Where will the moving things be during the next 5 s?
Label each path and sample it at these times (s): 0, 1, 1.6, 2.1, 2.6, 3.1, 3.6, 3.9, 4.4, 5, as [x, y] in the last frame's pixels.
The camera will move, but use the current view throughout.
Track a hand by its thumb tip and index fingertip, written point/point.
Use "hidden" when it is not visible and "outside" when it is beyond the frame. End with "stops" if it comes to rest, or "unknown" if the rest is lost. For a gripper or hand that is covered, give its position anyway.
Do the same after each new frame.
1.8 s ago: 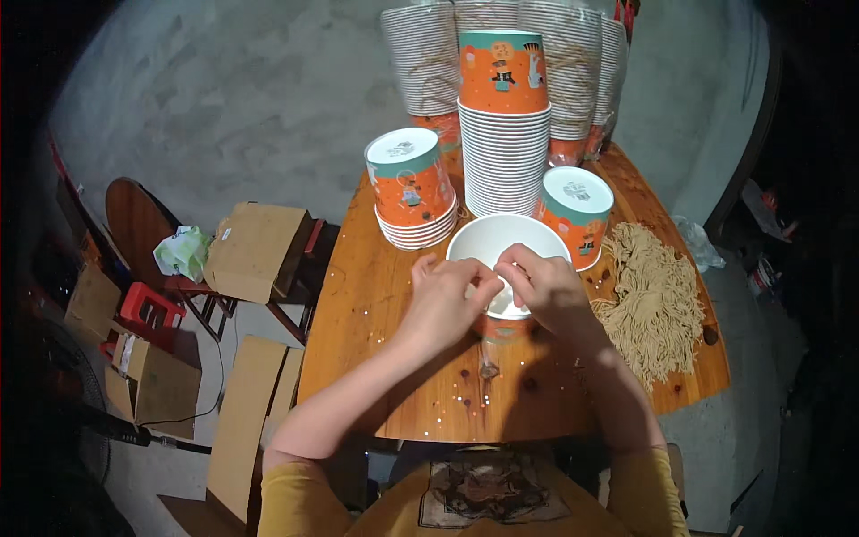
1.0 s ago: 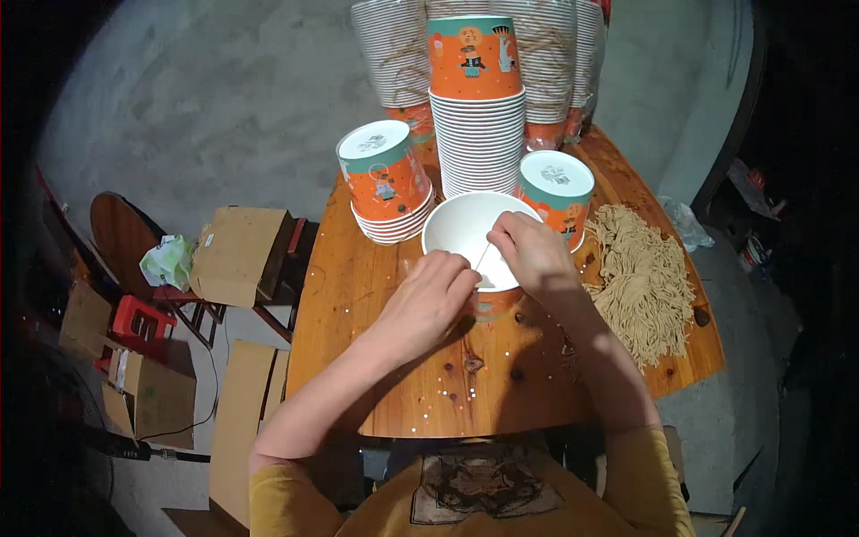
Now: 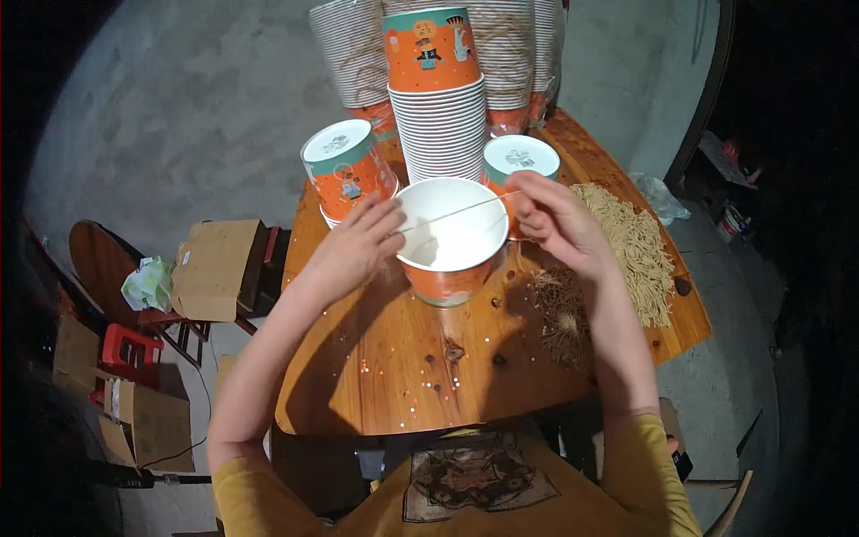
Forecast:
orange printed paper bucket: [450, 240] [456, 232] [456, 232] [456, 232] [448, 251] [420, 249] [411, 250] [430, 239] [443, 260] [441, 260]
piece of tan twine: [459, 211] [478, 242] [470, 279] [472, 287] [476, 261] [450, 236] [455, 254] [468, 233] [438, 210] [443, 233]
left hand: [388, 248]/[388, 241] [508, 313]/[507, 332] [499, 312]/[484, 317] [498, 315]/[493, 290] [382, 301]/[401, 284] [375, 214]/[386, 196] [380, 211]/[381, 207] [437, 272]/[432, 255] [406, 262]/[413, 246] [422, 264]/[423, 256]
right hand: [526, 186]/[508, 187] [530, 301]/[523, 296] [524, 307]/[533, 309] [528, 296]/[539, 302] [560, 214]/[540, 226] [510, 254]/[496, 267] [527, 263]/[510, 278] [526, 235]/[509, 243] [482, 254]/[468, 255] [465, 276]/[462, 268]

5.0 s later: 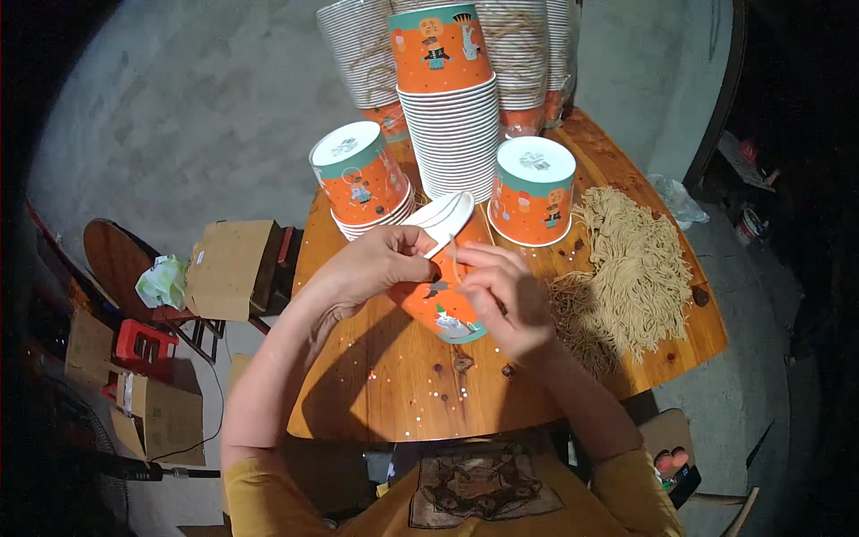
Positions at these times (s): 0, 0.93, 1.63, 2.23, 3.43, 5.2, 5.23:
orange printed paper bucket: [446, 271] [466, 263] [463, 261] [465, 260] [459, 265] stops
piece of tan twine: [451, 242] [474, 256] [491, 253] [485, 264] [456, 209] [494, 259] [495, 259]
left hand: [430, 272]/[432, 263] [475, 265]/[474, 253] [472, 263]/[467, 251] [481, 265]/[474, 266] [473, 274]/[474, 246] [487, 253]/[479, 250] [487, 253]/[482, 250]
right hand: [473, 286]/[470, 278] [498, 268]/[498, 259] [509, 269]/[512, 271] [497, 276]/[498, 272] [498, 268]/[507, 266] stops

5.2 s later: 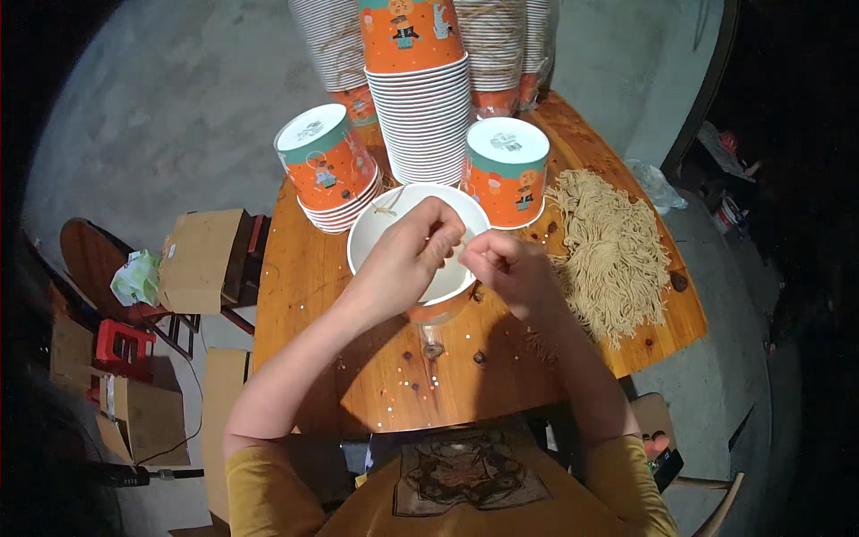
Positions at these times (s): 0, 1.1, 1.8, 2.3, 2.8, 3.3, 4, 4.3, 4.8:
piece of tan twine: [460, 243] [465, 254] [485, 236] [488, 255] [481, 264] [484, 280] [470, 215] [464, 234] [426, 228]
left hand: [451, 238]/[446, 234] [465, 262]/[467, 262] [473, 271]/[474, 267] [475, 265]/[474, 267] [475, 274]/[479, 264] [477, 275]/[483, 270] [494, 295]/[485, 296] [491, 273]/[485, 280] [496, 265]/[491, 266]
right hand: [470, 254]/[471, 254] [478, 260]/[468, 249] [464, 249]/[466, 222] [496, 263]/[504, 252] [489, 274]/[494, 264] [486, 283]/[496, 272] [496, 209]/[497, 208] [518, 250]/[514, 247] [497, 251]/[497, 248]

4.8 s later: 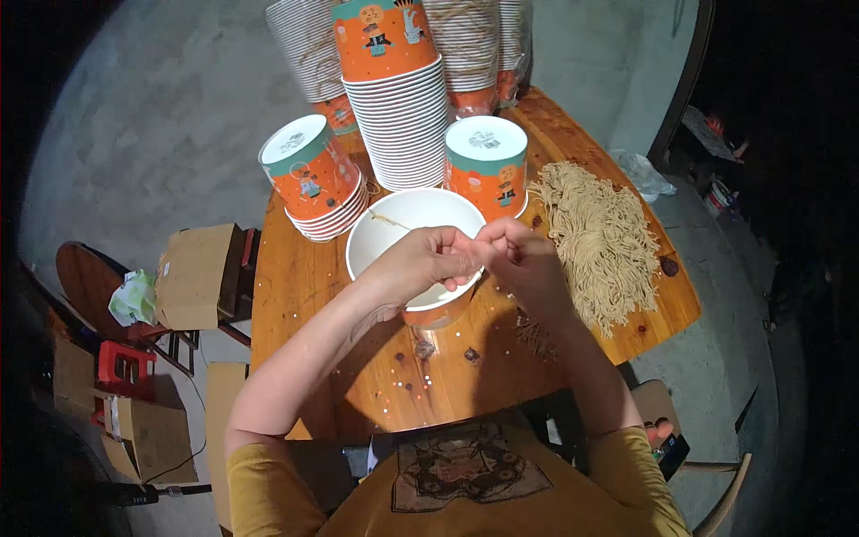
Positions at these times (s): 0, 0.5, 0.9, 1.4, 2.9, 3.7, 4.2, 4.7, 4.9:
left hand: [480, 261]/[476, 263] [468, 265]/[477, 255] [464, 260]/[473, 253] [464, 267]/[475, 258] [482, 264]/[487, 265] [472, 275]/[472, 251] [464, 274]/[469, 252] [460, 268]/[458, 258] [462, 266]/[455, 262]
right hand: [481, 247]/[480, 245] [476, 271]/[481, 264] [476, 281]/[468, 271] [500, 269]/[500, 254] [481, 283]/[494, 283] [487, 270]/[494, 266] [480, 270]/[490, 266] stops

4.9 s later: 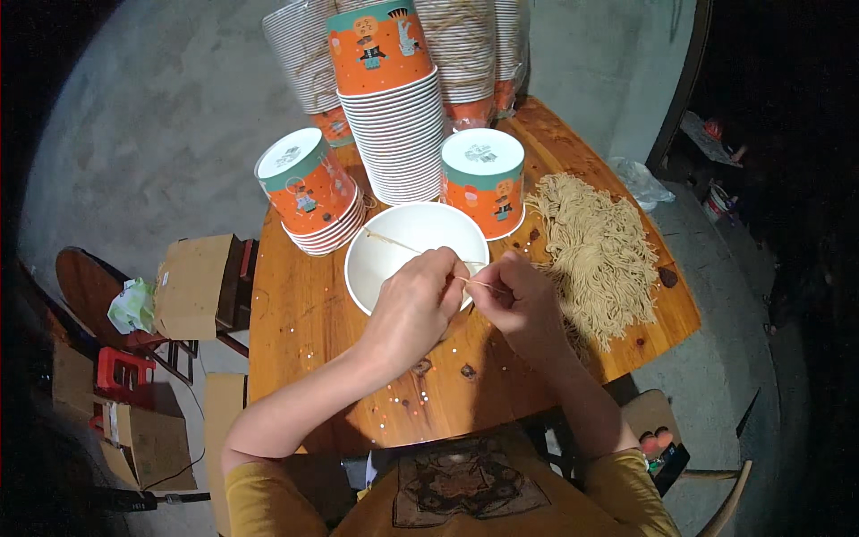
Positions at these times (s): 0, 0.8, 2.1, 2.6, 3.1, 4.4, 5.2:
piece of tan twine: [412, 250] [448, 256] [456, 260] [426, 248] [428, 253] [443, 251] [417, 254]
left hand: [458, 284]/[451, 280] [460, 281]/[451, 258] [470, 287]/[468, 261] [466, 282]/[462, 282] [469, 286]/[468, 287] [460, 282]/[451, 281] [463, 295]/[444, 290]
right hand: [476, 287]/[487, 289] [484, 284]/[491, 277] [482, 284]/[489, 282] [489, 279]/[493, 277] [498, 277]/[496, 271] [500, 301]/[507, 286] [501, 298]/[506, 287]

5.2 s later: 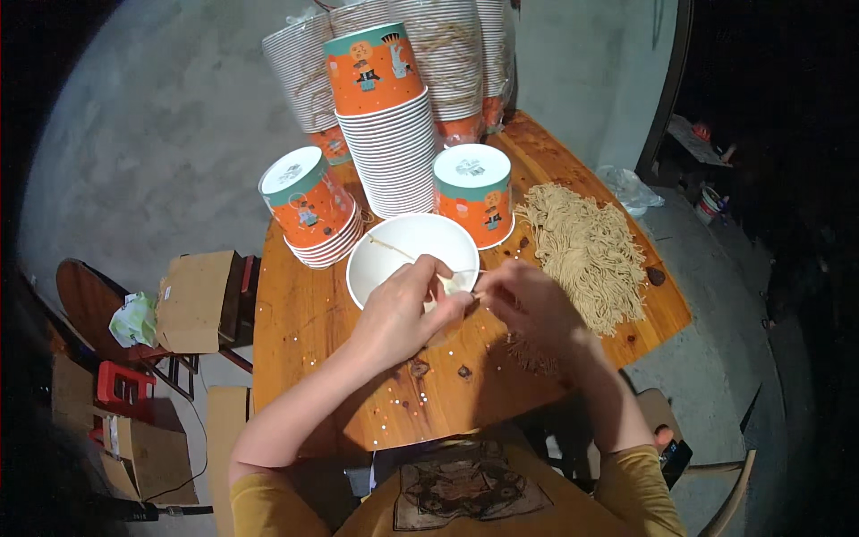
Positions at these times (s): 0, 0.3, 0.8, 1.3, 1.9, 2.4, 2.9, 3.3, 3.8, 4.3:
orange printed paper bucket: [415, 277] [415, 276] [397, 274] [398, 277] [368, 294] [301, 163] [291, 165] [310, 184] stops
piece of tan twine: [412, 260] [443, 251] [398, 248] [430, 257] [414, 277] hidden hidden hidden hidden hidden
left hand: [456, 297]/[438, 293] [416, 329]/[408, 319] [424, 291]/[417, 295] [418, 315]/[409, 317] [336, 290]/[336, 282] [249, 153]/[248, 145] [258, 181]/[250, 173] [292, 208]/[287, 197] [316, 243]/[317, 247] [418, 206]/[429, 198]
right hand: [492, 299]/[496, 289] [490, 278]/[493, 272] [426, 278]/[424, 273] [454, 256]/[452, 248] [461, 330]/[452, 294] [323, 142]/[346, 106] [308, 150]/[329, 113] [316, 185]/[332, 142] [462, 188]/[468, 179] [513, 184]/[513, 178]

